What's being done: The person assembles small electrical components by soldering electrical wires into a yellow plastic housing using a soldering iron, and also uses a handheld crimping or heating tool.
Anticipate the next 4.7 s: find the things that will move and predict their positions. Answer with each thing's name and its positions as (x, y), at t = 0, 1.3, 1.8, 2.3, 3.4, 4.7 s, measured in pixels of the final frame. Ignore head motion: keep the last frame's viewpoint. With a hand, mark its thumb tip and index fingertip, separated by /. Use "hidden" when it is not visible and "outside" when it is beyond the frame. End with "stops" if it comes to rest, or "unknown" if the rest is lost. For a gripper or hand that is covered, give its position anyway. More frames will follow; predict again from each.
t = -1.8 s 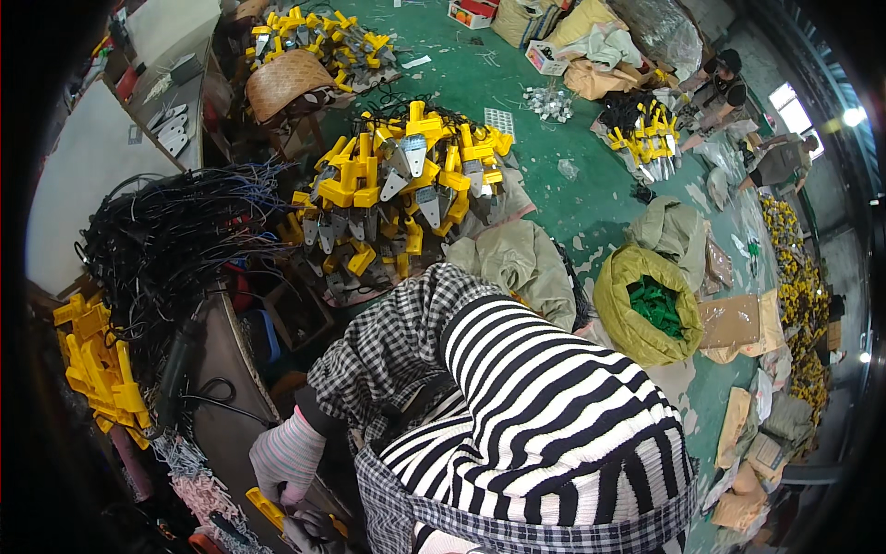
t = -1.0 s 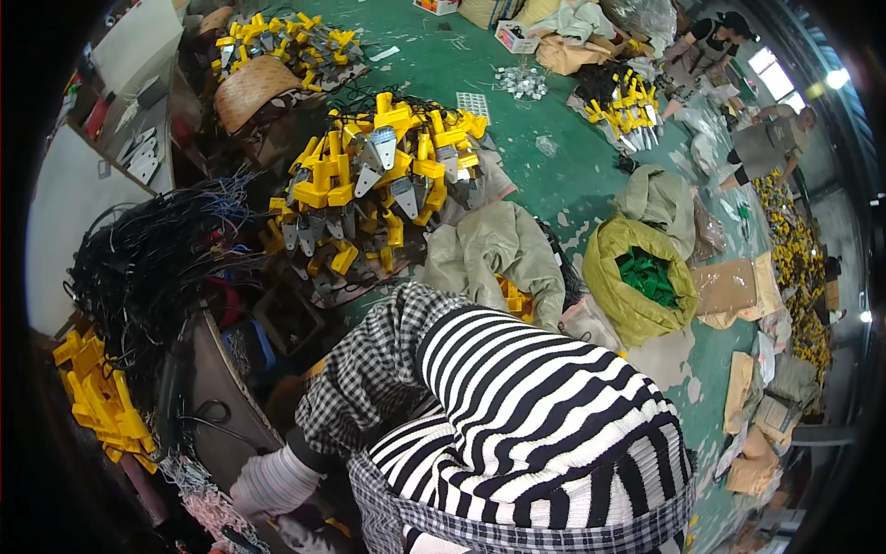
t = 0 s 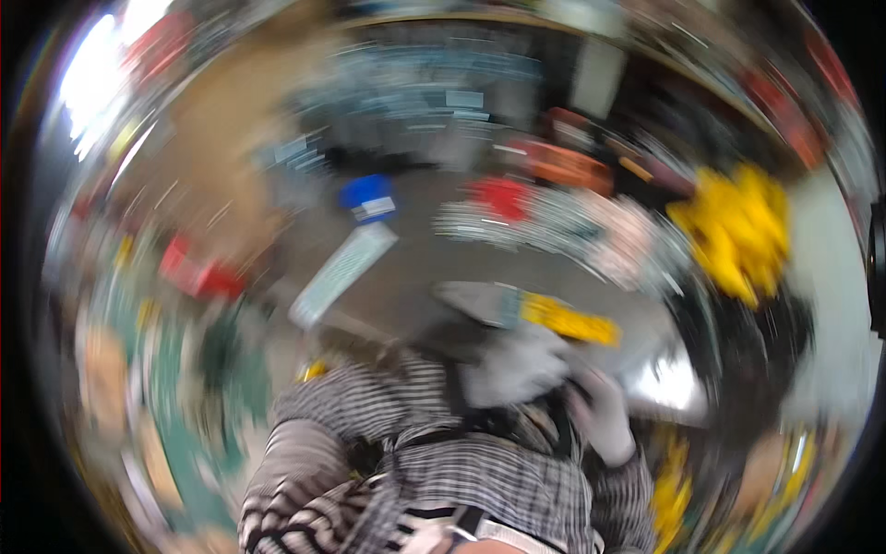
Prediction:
black power cord: hidden (654, 374) (665, 354) (672, 346) (672, 346) (664, 343)
left hand: (559, 383)/(560, 377) (543, 397)/(543, 386) (496, 218)/(485, 211) (576, 313)/(579, 309) (542, 294)/(539, 288) (550, 311)/(551, 311)
right hand: (575, 392)/(573, 376) (567, 407)/(564, 396) (586, 362)/(586, 354) (602, 308)/(600, 313) (592, 324)/(592, 313) (589, 343)/(586, 323)

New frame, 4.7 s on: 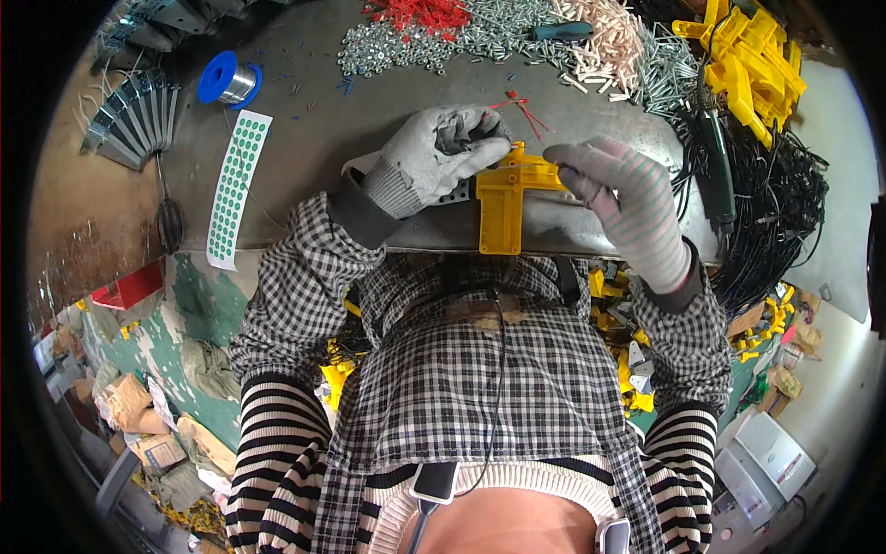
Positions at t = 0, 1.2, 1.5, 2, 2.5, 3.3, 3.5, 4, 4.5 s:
black power cord: (678, 187) (653, 183) (651, 183) (649, 180) (653, 185) (664, 191) (671, 184) (668, 189) (674, 185)
left hand: (494, 141)/(496, 140) (471, 142)/(492, 139) (467, 140)/(482, 137) (495, 160)/(501, 152) (506, 157)/(509, 138) (513, 158)/(516, 139) (509, 149)/(518, 135) (511, 151)/(518, 140) (482, 147)/(489, 130)
right hand: (565, 183)/(555, 154) (517, 167)/(514, 145) (513, 169)/(514, 149) (521, 173)/(523, 157) (533, 155)/(527, 153) (532, 159)/(540, 140) (530, 158)/(529, 152) (535, 157)/(538, 137) (520, 159)/(526, 148)

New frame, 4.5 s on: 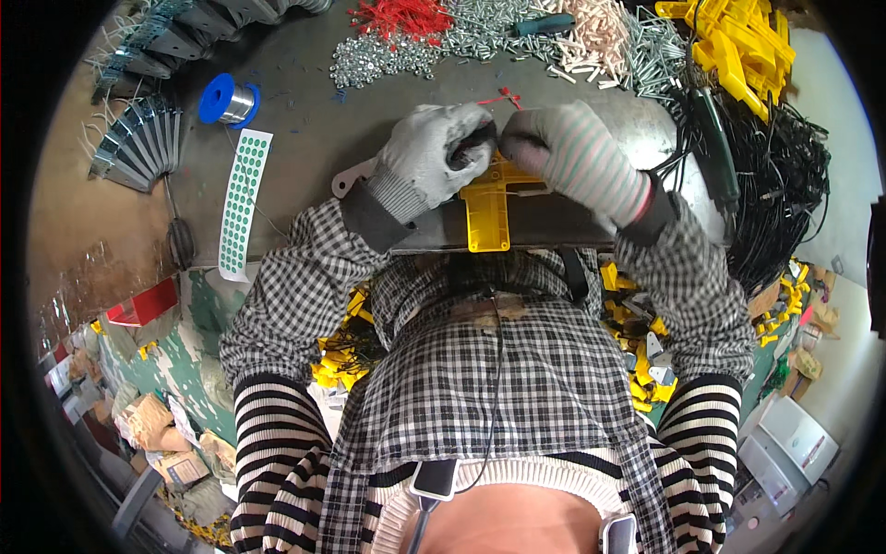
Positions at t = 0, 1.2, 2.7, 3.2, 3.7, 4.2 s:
black power cord: (667, 163) (644, 168) (635, 166) (630, 168) (649, 165) (650, 171)
left hand: (474, 145)/(480, 127) (470, 160)/(472, 148) (477, 167)/(478, 156) (477, 170)/(482, 151) (471, 161)/(473, 150) (479, 155)/(485, 140)
right hand: (511, 153)/(516, 141) (520, 183)/(506, 162) (509, 168)/(506, 152) (496, 174)/(491, 155) (504, 165)/(502, 155) (508, 175)/(507, 149)

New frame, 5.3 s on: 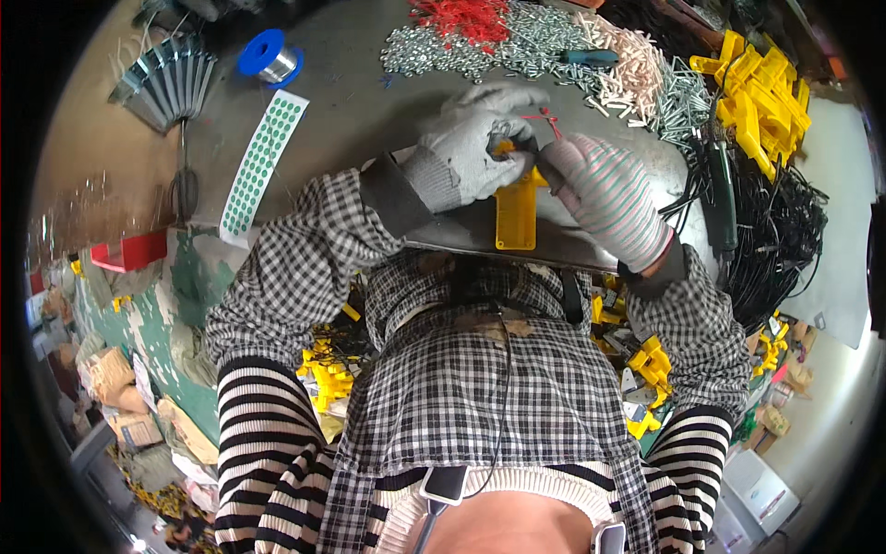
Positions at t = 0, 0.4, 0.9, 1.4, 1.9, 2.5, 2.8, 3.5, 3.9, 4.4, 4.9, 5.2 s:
yellow housing with grey metal heating plate: (512, 187) (512, 187) (512, 187) (512, 187) (512, 187) (512, 187) (512, 187) (512, 187) (512, 187) (481, 160) stops
black power cord: (678, 208) (642, 218) stops
soldering iron with black and yellow handle: hidden outside outside (712, 102) (646, 125) (644, 122) (657, 125) (637, 127) (640, 129) (736, 36) (716, 12) (675, 2)
solder wire on blue spool: (271, 60) (271, 60) (271, 60) (281, 52) (287, 47) (284, 50) (290, 46) (288, 46) (280, 49) stops
left hand: (518, 153)/(528, 137) (252, 198)/(253, 167) (179, 97)/(184, 80) (537, 124)/(545, 110) (537, 144)/(544, 130) (544, 143)/(552, 129) (539, 148)/(545, 132) (535, 161)/(544, 148) (408, 61)/(443, 21) (460, 202)/(453, 122) (426, 163)/(412, 99) (464, 199)/(451, 107)
right hand: (551, 177)/(560, 161) (615, 66)/(613, 51) outside (756, 100)/(746, 91) (687, 99)/(664, 102) (685, 97)/(663, 98) (695, 97)/(671, 101) (675, 97)/(654, 102) (679, 97)/(656, 102) (757, 47)/(746, 37) (737, 31)/(739, 23) (670, 57)/(678, 51)

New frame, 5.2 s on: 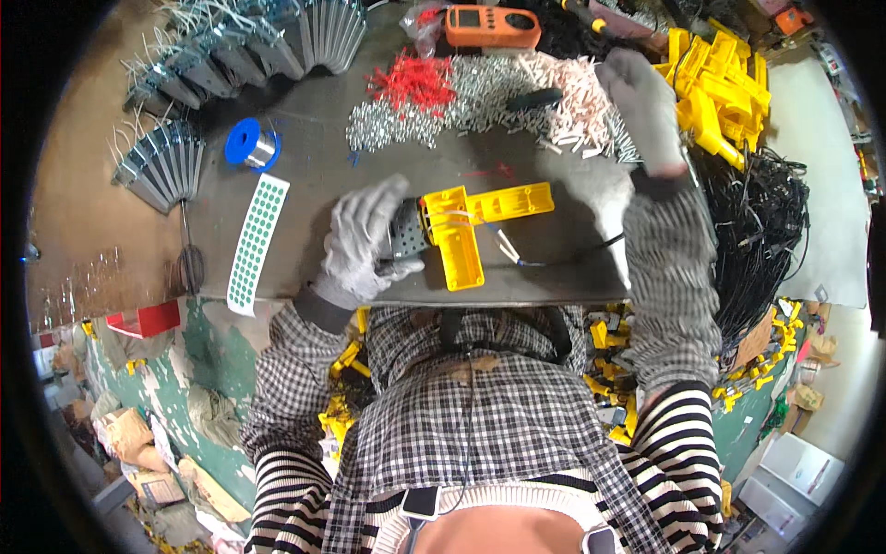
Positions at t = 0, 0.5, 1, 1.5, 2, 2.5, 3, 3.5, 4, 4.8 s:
yellow housing with grey metal heating plate: (429, 222) (445, 253) (445, 253) (445, 253) (445, 253) (445, 253) (445, 253) (455, 243) (453, 241) (435, 239)
black power cord: (602, 247) (577, 235) (627, 235) (620, 235) (617, 235) (584, 228) (586, 230) (562, 235) (587, 231) (587, 231)
screwdriver with dark teal handle: (527, 101) (527, 101) (527, 101) (527, 101) (527, 101) (527, 101) (519, 131) (558, 165) (504, 187) (541, 152)
left hand: (426, 260)/(400, 181) (505, 243)/(515, 219) (452, 207)/(459, 190) (480, 233)/(485, 216) (463, 211)/(470, 199) (455, 229)/(468, 210) (466, 218)/(475, 202) (457, 211)/(464, 187) (457, 219)/(459, 182) (450, 175)/(452, 147)
right hand: (598, 80)/(607, 70) (569, 251)/(558, 235) (506, 233)/(502, 221) (510, 233)/(508, 224) (512, 231)/(508, 225) (564, 149)/(556, 120) (566, 132)/(558, 108) (612, 117)/(589, 112) (548, 158)/(496, 163) (473, 185)/(480, 214)

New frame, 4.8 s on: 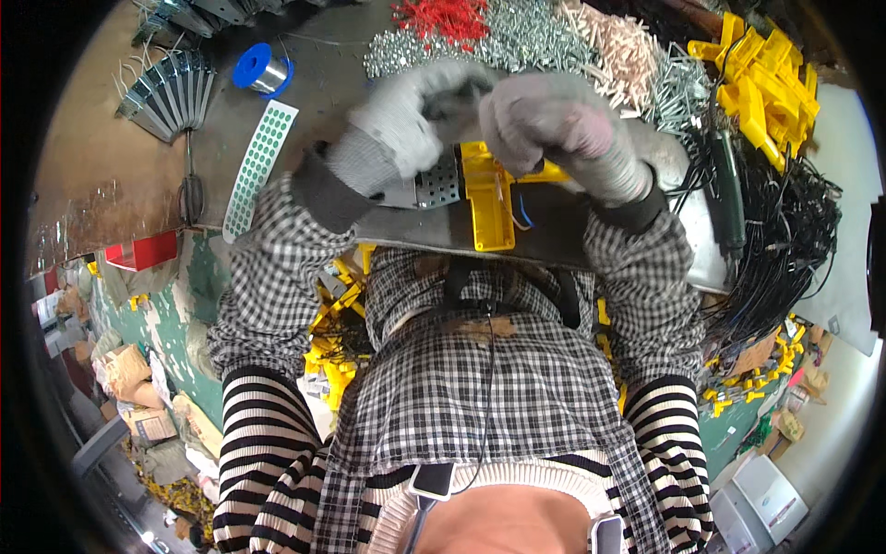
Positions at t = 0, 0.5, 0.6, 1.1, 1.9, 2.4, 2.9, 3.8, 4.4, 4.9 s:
yellow housing with grey metal heating plate: (471, 173) (471, 173) (487, 176) (486, 164) (486, 164) (479, 158) (469, 160) (444, 174) (465, 158) (466, 161)
black power cord: (671, 194) (671, 194) (671, 194) (639, 232) (664, 193) (658, 189) (653, 189) (614, 185) stops
screwdriver with dark teal handle: (599, 101) (615, 90) (631, 65) (598, 62) stops
yellow plastic housing cover: hidden hidden hidden hidden hidden hidden hidden hidden (706, 176) (516, 176)
left hand: (493, 108)/(498, 78) (491, 174)/(483, 134) (489, 183)/(484, 153) (473, 172)/(502, 151) (480, 176)/(503, 140) (493, 261)/(501, 196) (496, 264)/(485, 202) (481, 273)/(474, 217) (501, 264)/(492, 196) (512, 267)/(502, 172)
right hand: (528, 114)/(527, 153) (659, 16)/(632, 36) (645, 42)/(645, 37) (632, 231)/(620, 208) (555, 174)/(556, 165) (527, 160)/(542, 144) (501, 177)/(483, 154) (803, 108)/(812, 93) (678, 165)/(656, 129) (539, 181)/(530, 128)

